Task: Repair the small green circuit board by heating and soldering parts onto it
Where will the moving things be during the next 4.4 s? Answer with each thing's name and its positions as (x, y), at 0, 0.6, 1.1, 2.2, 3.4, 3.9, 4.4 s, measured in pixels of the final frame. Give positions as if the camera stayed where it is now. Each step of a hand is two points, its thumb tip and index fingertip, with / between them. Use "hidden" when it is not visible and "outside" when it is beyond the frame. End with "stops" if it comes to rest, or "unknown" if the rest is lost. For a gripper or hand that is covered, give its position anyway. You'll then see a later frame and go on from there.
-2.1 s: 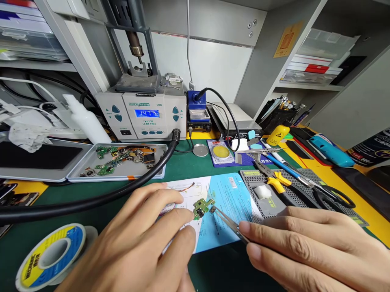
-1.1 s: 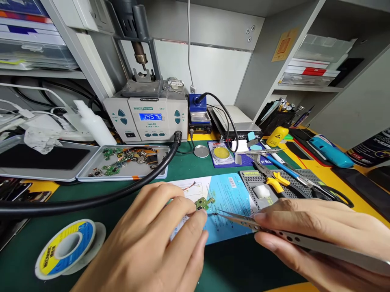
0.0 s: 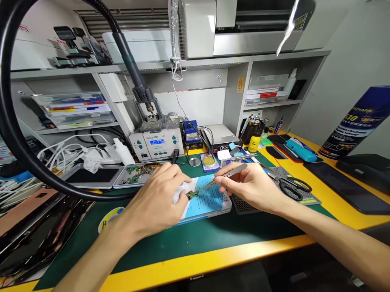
metal tweezers: (222, 177) (218, 183) (217, 184) (217, 184) (219, 182) (218, 179) (219, 177)
left hand: (182, 188)/(190, 186) (165, 173)/(170, 173) (166, 180)/(171, 180) (181, 195)/(187, 197) (178, 195)/(187, 195) (178, 196)/(185, 201) (174, 200)/(189, 197)
right hand: (213, 177)/(218, 190) (209, 184)/(212, 193) (210, 187)/(211, 189) (210, 189)/(210, 189) (211, 187)/(211, 185) (210, 183)/(217, 193) (211, 181)/(217, 189)

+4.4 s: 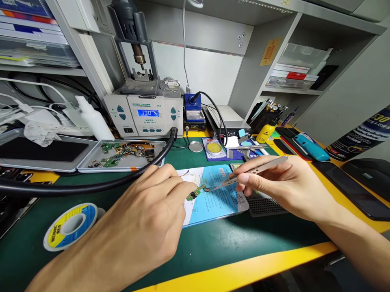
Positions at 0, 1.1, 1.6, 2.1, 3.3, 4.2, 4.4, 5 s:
metal tweezers: (246, 175) (248, 178) (250, 178) (254, 179) (253, 182) (253, 182) (250, 183) (249, 186)
tiny metal connector part: (207, 190) (211, 197) (211, 197) (211, 197) (211, 198) (211, 204) stops
left hand: (176, 200)/(197, 197) (177, 198)/(200, 193) (175, 196)/(194, 194) (177, 198)/(189, 206) stops
right hand: (236, 180)/(239, 190) (239, 188)/(236, 188) (241, 188)/(239, 190) (247, 192)/(239, 181) (244, 197)/(238, 186) (245, 195)/(238, 185) (244, 196)/(237, 185) (245, 199)/(236, 189)

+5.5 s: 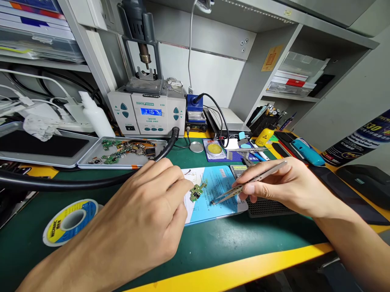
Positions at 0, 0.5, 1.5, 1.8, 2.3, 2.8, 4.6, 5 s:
metal tweezers: (249, 183) (248, 173) (246, 197) (251, 182) (245, 171) (255, 176) (253, 171) (256, 179)
small green circuit board: (197, 191) (197, 192) (197, 191) (199, 191) (202, 195) (204, 195) stops
tiny metal connector part: (213, 203) (208, 186) (204, 187) (208, 188) (213, 190) (215, 184) stops
left hand: (181, 193)/(185, 208) (185, 198)/(187, 208) (181, 203)/(188, 214) (184, 204)/(188, 216) (190, 211)/(196, 224) (190, 213)/(204, 215) (191, 203)/(205, 203) (191, 220)/(205, 200)
right hand: (243, 192)/(236, 188) (240, 180)/(237, 179) (241, 205)/(226, 198) (241, 193)/(237, 189) (235, 171)/(237, 180) (246, 187)/(239, 182) (244, 177)/(238, 176) (248, 187)/(240, 183)

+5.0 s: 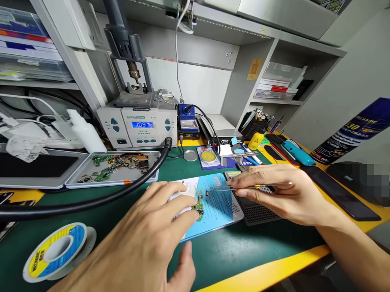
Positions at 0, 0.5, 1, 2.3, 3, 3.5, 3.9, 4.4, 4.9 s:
metal tweezers: (247, 188) (246, 192) (247, 194) (224, 181) (223, 182) (224, 182) stops
small green circuit board: (199, 208) (193, 205) (191, 206) (193, 208) (194, 210) (194, 210) (194, 210) (192, 211) (191, 209)
tiny metal connector part: (207, 193) (205, 194) (205, 194) (195, 198) stops
left hand: (185, 236)/(199, 214) (185, 227)/(199, 223) (179, 223)/(196, 219) (182, 213)/(182, 230) (181, 215)/(183, 229) (179, 212)/(184, 228) (188, 210)/(189, 222) (187, 211)/(190, 218) (185, 207)/(196, 206)
right hand: (240, 197)/(232, 193) (241, 201)/(229, 201) (241, 205)/(228, 202) (217, 177)/(220, 184) (216, 178)/(220, 187) (215, 178)/(220, 188) (216, 180)/(220, 188) stops

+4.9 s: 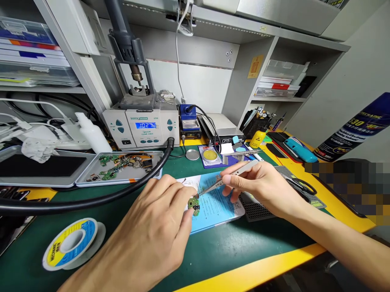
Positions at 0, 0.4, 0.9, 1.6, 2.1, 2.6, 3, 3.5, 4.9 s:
metal tweezers: (228, 178) (228, 179) (229, 179) (229, 182) (229, 182) (230, 182) (230, 181) (236, 186) (240, 187)
left hand: (188, 203)/(199, 202) (186, 205)/(199, 200) (187, 204)/(199, 199) (186, 204)/(198, 198) (186, 204)/(199, 203) (192, 208)/(194, 202) (194, 207)/(192, 204) stops
right hand: (219, 178)/(221, 184) (218, 180)/(220, 187) (219, 185)/(220, 186) (219, 186)/(219, 191) (219, 185)/(218, 189) (220, 184)/(219, 189) (221, 186)/(220, 189) (224, 190)/(221, 188) (229, 192)/(226, 190)

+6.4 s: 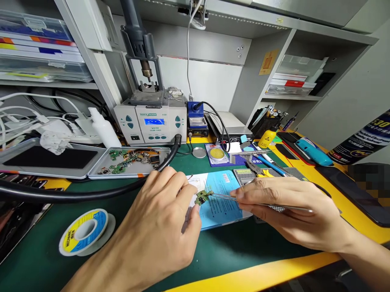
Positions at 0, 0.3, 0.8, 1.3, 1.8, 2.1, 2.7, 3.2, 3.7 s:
metal tweezers: (256, 203) (256, 209) (258, 209) (258, 209) (256, 213) (254, 222) (253, 230) (251, 231) (259, 200)
right hand: (250, 209)/(239, 208) (252, 212)/(239, 214) (252, 212)/(240, 211) (251, 212)/(241, 214) (254, 214)/(239, 213) (257, 228)/(235, 218) (275, 245)/(233, 225) (268, 248)/(232, 226) (250, 207)/(244, 206)

